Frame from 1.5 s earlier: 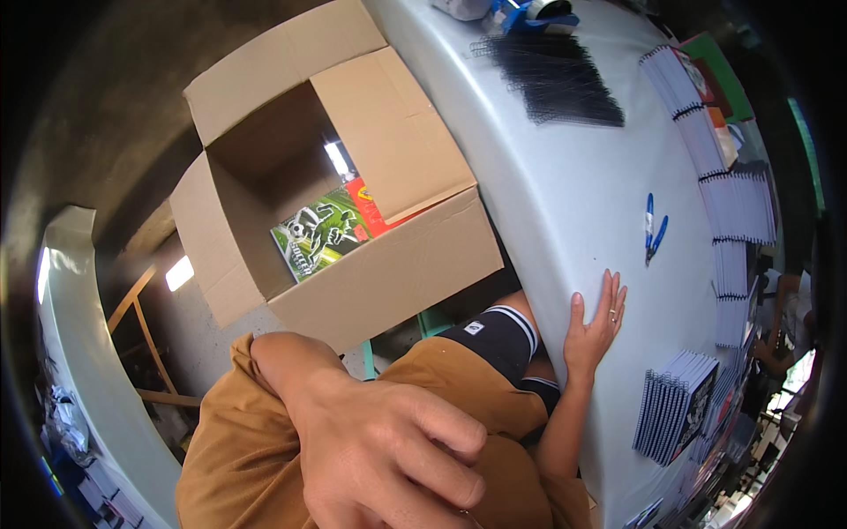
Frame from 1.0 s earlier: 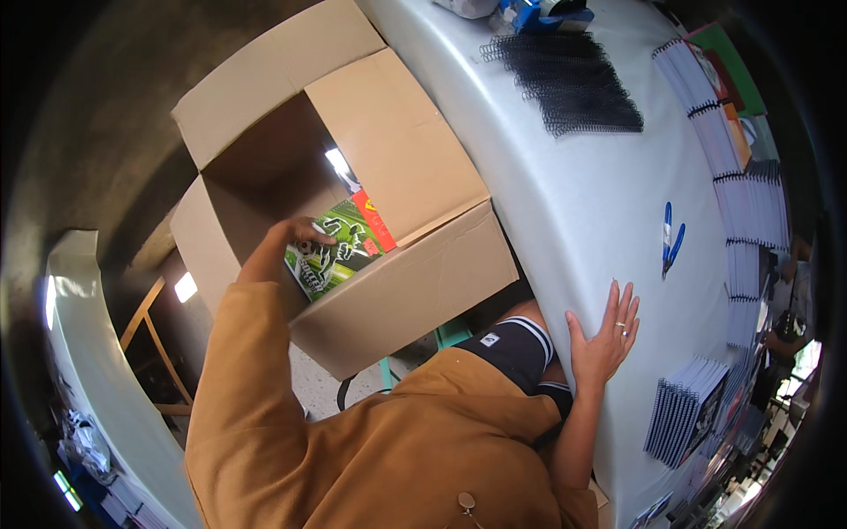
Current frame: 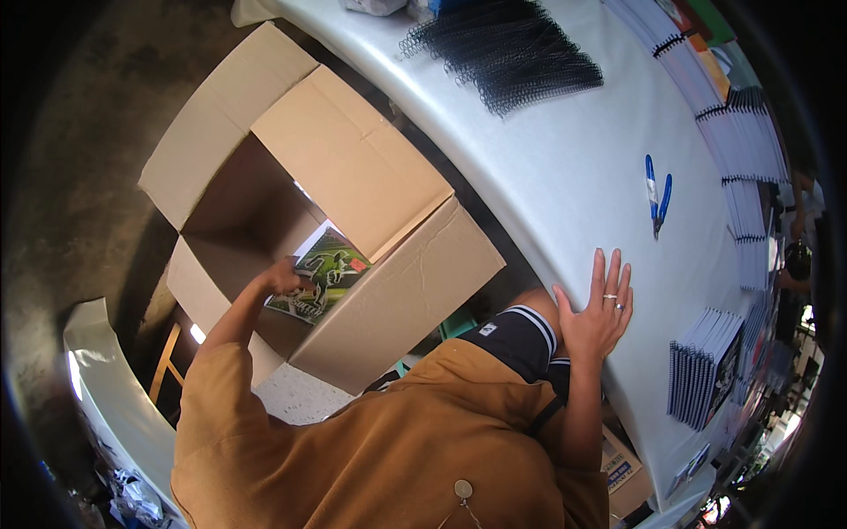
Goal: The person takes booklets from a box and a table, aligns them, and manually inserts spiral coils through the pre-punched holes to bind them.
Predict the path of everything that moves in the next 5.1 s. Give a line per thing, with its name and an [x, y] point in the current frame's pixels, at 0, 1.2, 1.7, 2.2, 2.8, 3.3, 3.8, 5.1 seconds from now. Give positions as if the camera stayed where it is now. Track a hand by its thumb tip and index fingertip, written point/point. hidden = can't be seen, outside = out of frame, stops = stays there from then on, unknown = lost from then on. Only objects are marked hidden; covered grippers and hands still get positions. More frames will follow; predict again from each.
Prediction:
stack of green soccer booklets: [318, 274] [305, 262] [438, 178] [704, 243] [692, 251] stops
stack of green soccer booklets: hidden hidden [349, 304] [349, 304] [349, 304] [337, 266] [339, 268] [709, 287]
left hand: [313, 290]/[309, 274] [291, 263]/[289, 257] [338, 184]/[359, 153] [700, 202]/[694, 207] [317, 158]/[311, 178] [331, 261]/[314, 248] [337, 261]/[312, 243] [666, 227]/[625, 162]
right hand: [562, 290]/[601, 252] [560, 285]/[597, 245] outside outside [657, 418]/[630, 393] [662, 398]/[648, 387] [661, 404]/[647, 393] [644, 397]/[628, 380]

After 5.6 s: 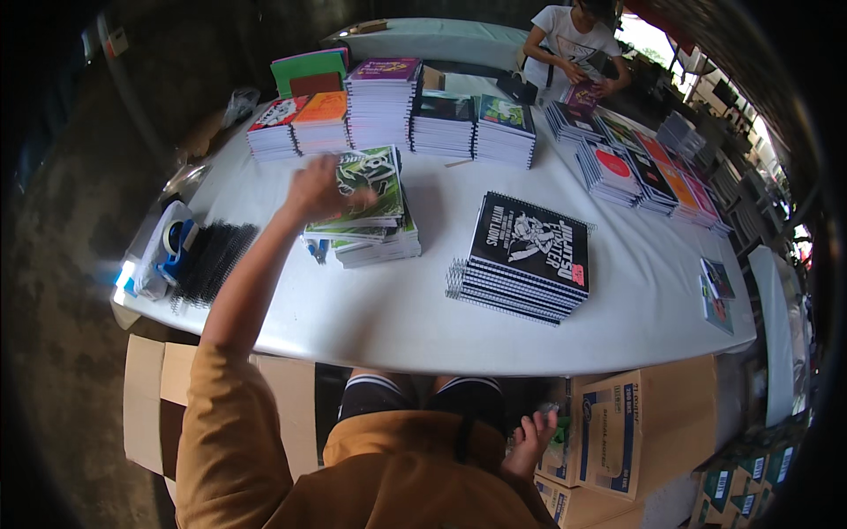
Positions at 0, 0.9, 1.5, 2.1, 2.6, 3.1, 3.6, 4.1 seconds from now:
green soccer booklet: hidden [403, 310] [421, 316] [421, 309] [424, 310] [427, 316] [424, 321] [418, 329]
black spiral coil: hidden hidden hidden [346, 301] [336, 276] [331, 278] [342, 278] [339, 283]
pile of black spiral coils: [212, 262] [212, 262] [239, 268] [246, 273] stops
left hand: [372, 202]/[338, 157] [359, 326]/[359, 308] [267, 266]/[252, 259] [334, 298]/[346, 276] [347, 275]/[342, 282] [353, 283]/[346, 276] [358, 288]/[358, 269] [349, 297]/[353, 277]
right hand: [527, 419]/[553, 411] [437, 324]/[447, 310] [464, 330]/[463, 311] [460, 319]/[461, 299] [466, 322]/[467, 306] [469, 333]/[466, 318] [462, 336]/[457, 326] [456, 343]/[453, 331]

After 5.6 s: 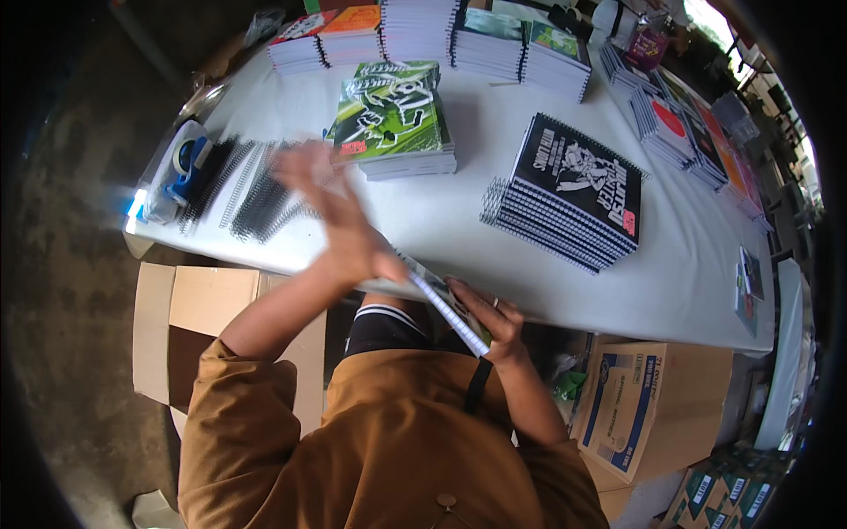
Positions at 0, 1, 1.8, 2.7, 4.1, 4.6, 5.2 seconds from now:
green soccer booklet: [437, 299] [420, 257] [398, 251] [400, 262] [587, 244] [581, 173] [581, 173]
green soccer booklet: [388, 112] [388, 112] [388, 112] [388, 112] [388, 112] [388, 112] [417, 152]
black spiral coil: [377, 241] [391, 210] [369, 196] [389, 223] [590, 218] [597, 139] [592, 136]
left hand: [426, 315]/[406, 242] [462, 331]/[449, 242] [450, 347]/[449, 261] [480, 296]/[492, 278] [497, 212]/[506, 154] [514, 153]/[507, 154] [366, 211]/[377, 183]
right hand: [461, 307]/[460, 282] [451, 295]/[450, 268] [437, 297]/[437, 264] [454, 290]/[455, 271] [640, 291]/[645, 286] [634, 222]/[633, 201] [540, 254]/[578, 214]

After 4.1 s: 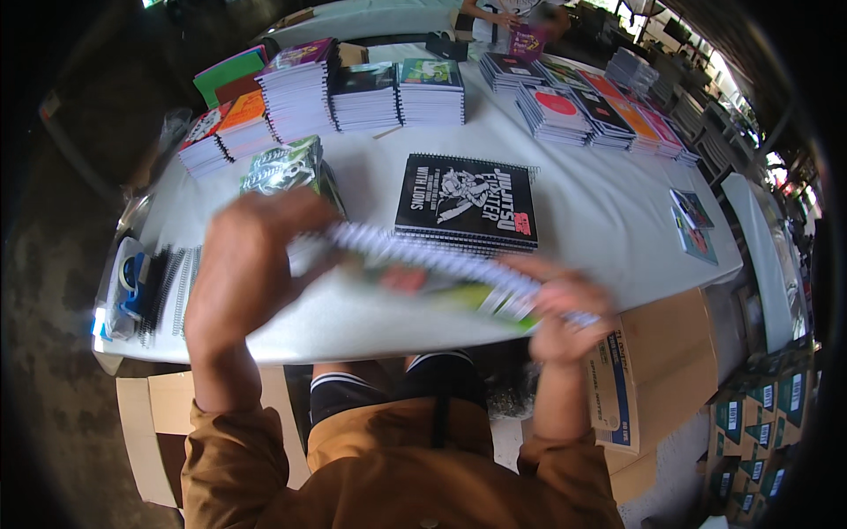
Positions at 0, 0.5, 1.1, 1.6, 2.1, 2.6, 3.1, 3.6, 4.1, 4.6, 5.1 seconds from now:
green soccer booklet: [443, 274] [467, 194] stops
green soccer booklet: [282, 169] [282, 169] [274, 236] [329, 307] [329, 298] [328, 302] [344, 308] [331, 337] [352, 352] [365, 359] [352, 351]
black spiral coil: [430, 251] [472, 157] stops
black spiral coil: [233, 300] [233, 300] [233, 300] [233, 300] [228, 291] [257, 277] [263, 283] [260, 298] [274, 310] [280, 303] [308, 314]
left hand: [361, 272]/[350, 220] [397, 201]/[395, 202] [280, 296]/[283, 268] [305, 306]/[298, 280] [240, 277]/[256, 276] [267, 270]/[276, 287] [283, 284]/[278, 269] [322, 355]/[272, 297] [342, 397]/[301, 339] [362, 394]/[331, 327] [392, 408]/[379, 347]
right hand: [520, 294]/[518, 290] [533, 221]/[530, 199] [434, 289]/[465, 237] [402, 304]/[400, 289] [403, 299]/[399, 282] [399, 304]/[392, 287] [407, 313]/[398, 300] [400, 336]/[381, 324] [381, 359]/[372, 335] [379, 371]/[369, 343] [385, 353]/[372, 333]

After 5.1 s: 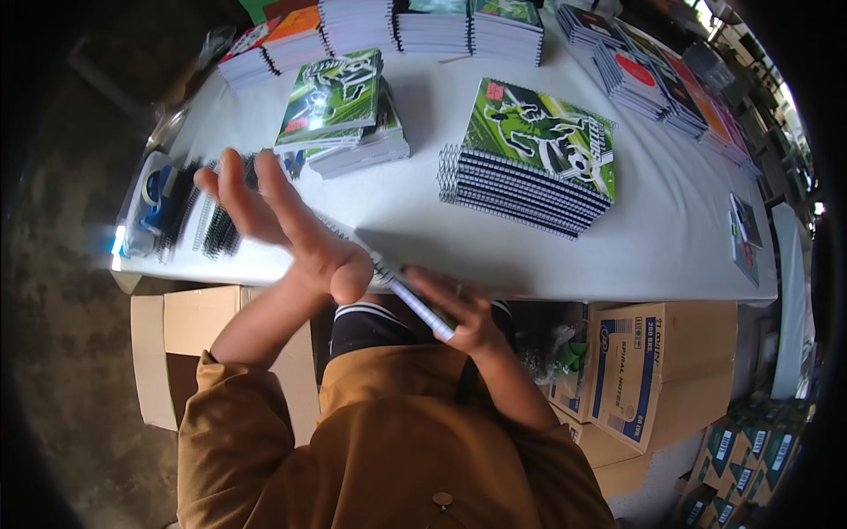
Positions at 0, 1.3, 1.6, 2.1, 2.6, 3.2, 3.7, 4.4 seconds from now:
green soccer booklet: [394, 286] [428, 251] [503, 70] [540, 135] stops
green soccer booklet: [331, 97] [331, 97] [331, 97] [331, 97] [331, 97] [327, 111] [393, 232] [415, 238]
black spiral coil: [347, 238] [418, 217] [603, 62] [549, 101] [548, 93] stops
left hand: [423, 355]/[423, 285] [462, 263]/[455, 205] [507, 124]/[497, 95] [485, 124]/[468, 120] [401, 123]/[397, 91] [334, 161]/[337, 138] [329, 247]/[327, 216] [268, 191]/[257, 186]
right hand: [428, 293]/[419, 268] [479, 254]/[488, 209] [637, 177]/[650, 160] [610, 178]/[607, 178] [626, 192]/[632, 195] [410, 239]/[416, 204] [434, 259]/[441, 243] [453, 248]/[448, 231]

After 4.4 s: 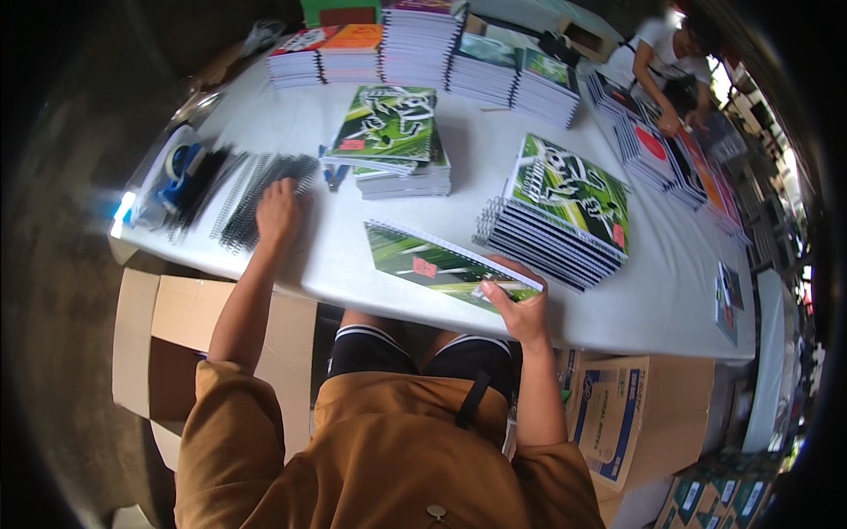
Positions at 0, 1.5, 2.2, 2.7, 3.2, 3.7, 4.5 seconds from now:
black spiral coil: hidden [272, 191] [248, 191] [367, 204] [363, 210] stops
left hand: [300, 194]/[289, 186] [295, 196]/[281, 195] [274, 181]/[261, 175] [372, 204]/[362, 220] [373, 224]/[365, 214] [379, 229]/[382, 212] [378, 223]/[380, 205]
right hand: [485, 284]/[483, 267] [495, 280]/[496, 259] [497, 276]/[496, 256] [498, 277]/[500, 256] [500, 282]/[495, 262] [497, 292]/[492, 272] [488, 291]/[482, 272]

